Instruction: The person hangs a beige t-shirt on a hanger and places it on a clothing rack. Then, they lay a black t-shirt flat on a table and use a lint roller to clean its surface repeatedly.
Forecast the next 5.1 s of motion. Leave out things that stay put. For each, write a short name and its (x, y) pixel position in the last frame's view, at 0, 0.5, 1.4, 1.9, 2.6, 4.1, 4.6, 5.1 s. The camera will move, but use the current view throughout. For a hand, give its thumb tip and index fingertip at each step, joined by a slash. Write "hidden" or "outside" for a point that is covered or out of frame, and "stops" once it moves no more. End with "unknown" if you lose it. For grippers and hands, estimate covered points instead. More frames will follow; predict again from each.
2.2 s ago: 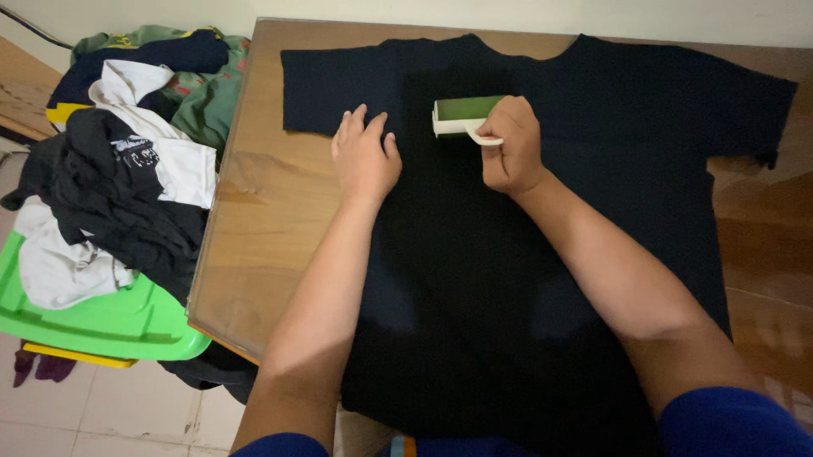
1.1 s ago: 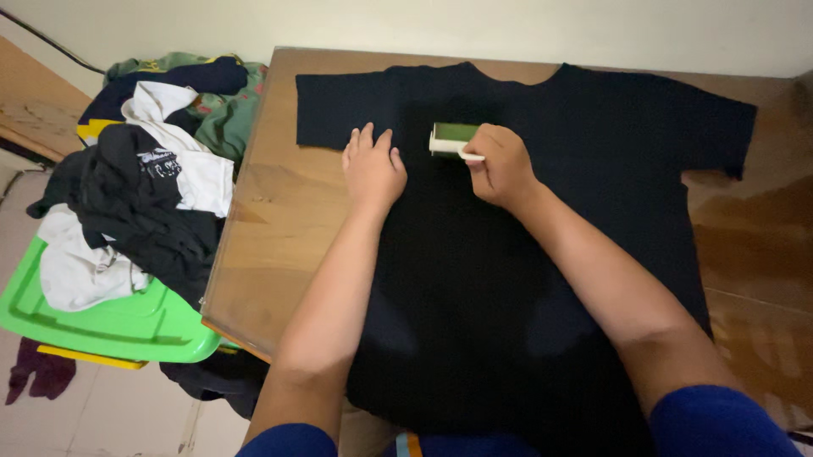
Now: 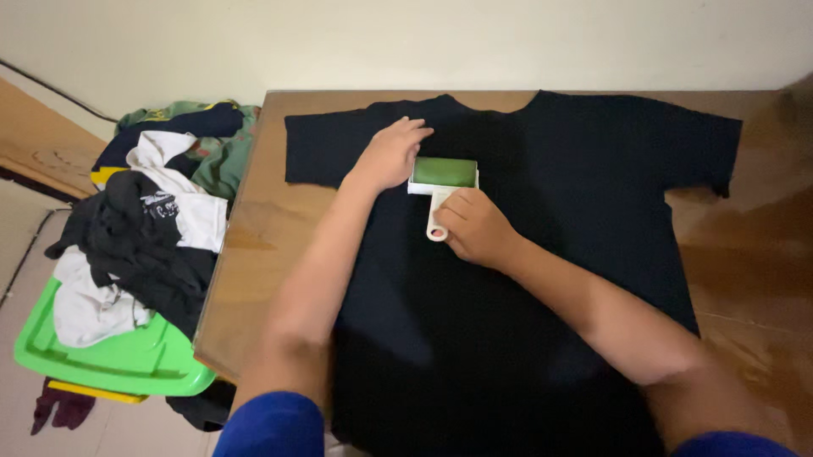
green and white lint roller: (442, 184) (445, 199) (438, 223) (432, 211) (439, 221) (434, 215) (439, 197) (445, 185)
left hand: (416, 149)/(426, 130) (417, 149)/(422, 125) (417, 146)/(421, 121) (418, 149)/(426, 129) (417, 147)/(422, 122) (457, 136)/(465, 122) (431, 121)/(437, 111) (420, 119)/(428, 115)
right hand: (441, 233)/(438, 221) (441, 245)/(441, 235) (432, 258)/(445, 254) (425, 246)/(437, 244) (429, 256)/(447, 257) (425, 257)/(436, 249) (441, 238)/(443, 229) (449, 216)/(452, 217)

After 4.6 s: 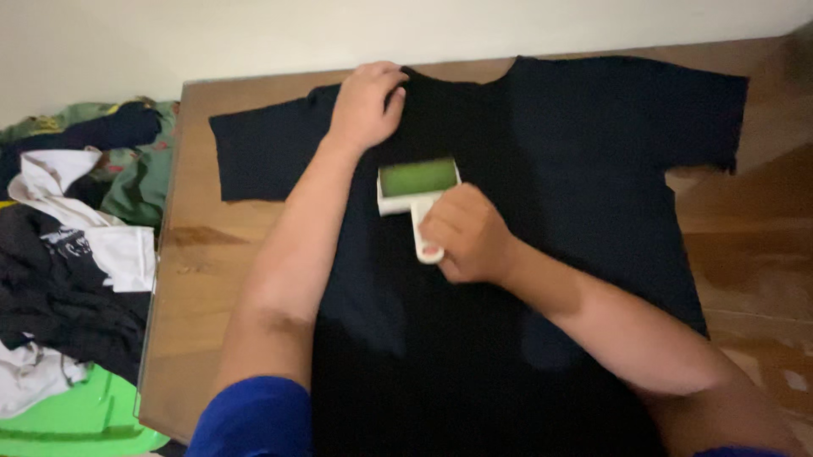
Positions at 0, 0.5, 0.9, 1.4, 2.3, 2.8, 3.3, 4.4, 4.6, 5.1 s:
green and white lint roller: (420, 194) (427, 178) (426, 160) (424, 120) (427, 96) (435, 111) (441, 131) (437, 154) (436, 159) (438, 167)
left hand: (400, 94)/(405, 81) (386, 91)/(395, 86) (386, 88)/(395, 85) (378, 86)/(391, 82) stops
right hand: (428, 244)/(429, 234) (434, 216)/(438, 217) (432, 201)/(432, 197) (439, 182)/(428, 158) (442, 143)/(434, 127) (458, 139)/(456, 137) (454, 151)/(459, 153) (452, 165)/(459, 164) (452, 166)/(461, 166) (455, 158)/(464, 164)

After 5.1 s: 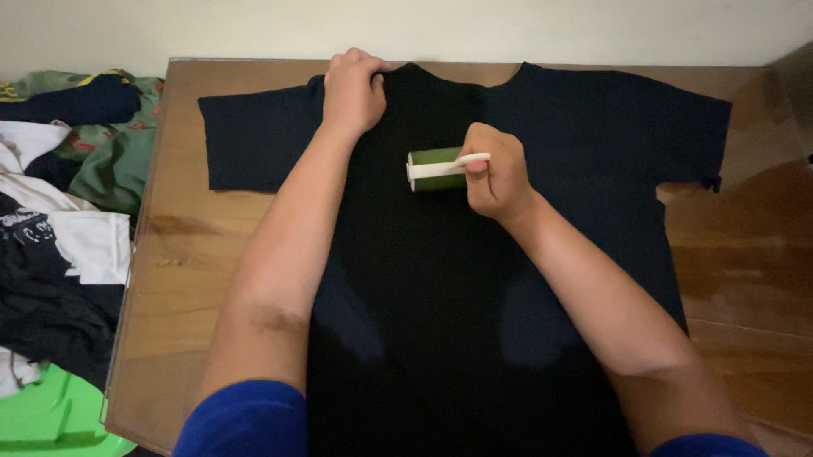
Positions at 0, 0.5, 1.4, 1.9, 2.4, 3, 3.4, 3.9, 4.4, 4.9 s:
green and white lint roller: (443, 169) (449, 172) (455, 209) (460, 190) (461, 157) (462, 146) (461, 127) (454, 99) stops
left hand: (377, 78)/(388, 71) (376, 78)/(387, 71) (445, 116)/(453, 90) (427, 103)/(444, 83) (403, 89)/(421, 69) (405, 75)/(418, 60) (405, 70)/(417, 59) stops
right hand: (464, 161)/(468, 167) (477, 207)/(472, 211) (476, 276)/(471, 271) (468, 259)/(467, 251) (465, 218)/(462, 209) (477, 198)/(467, 191) (476, 179)/(468, 177) (454, 158)/(450, 143) (450, 150)/(445, 131) (463, 136)/(455, 128)

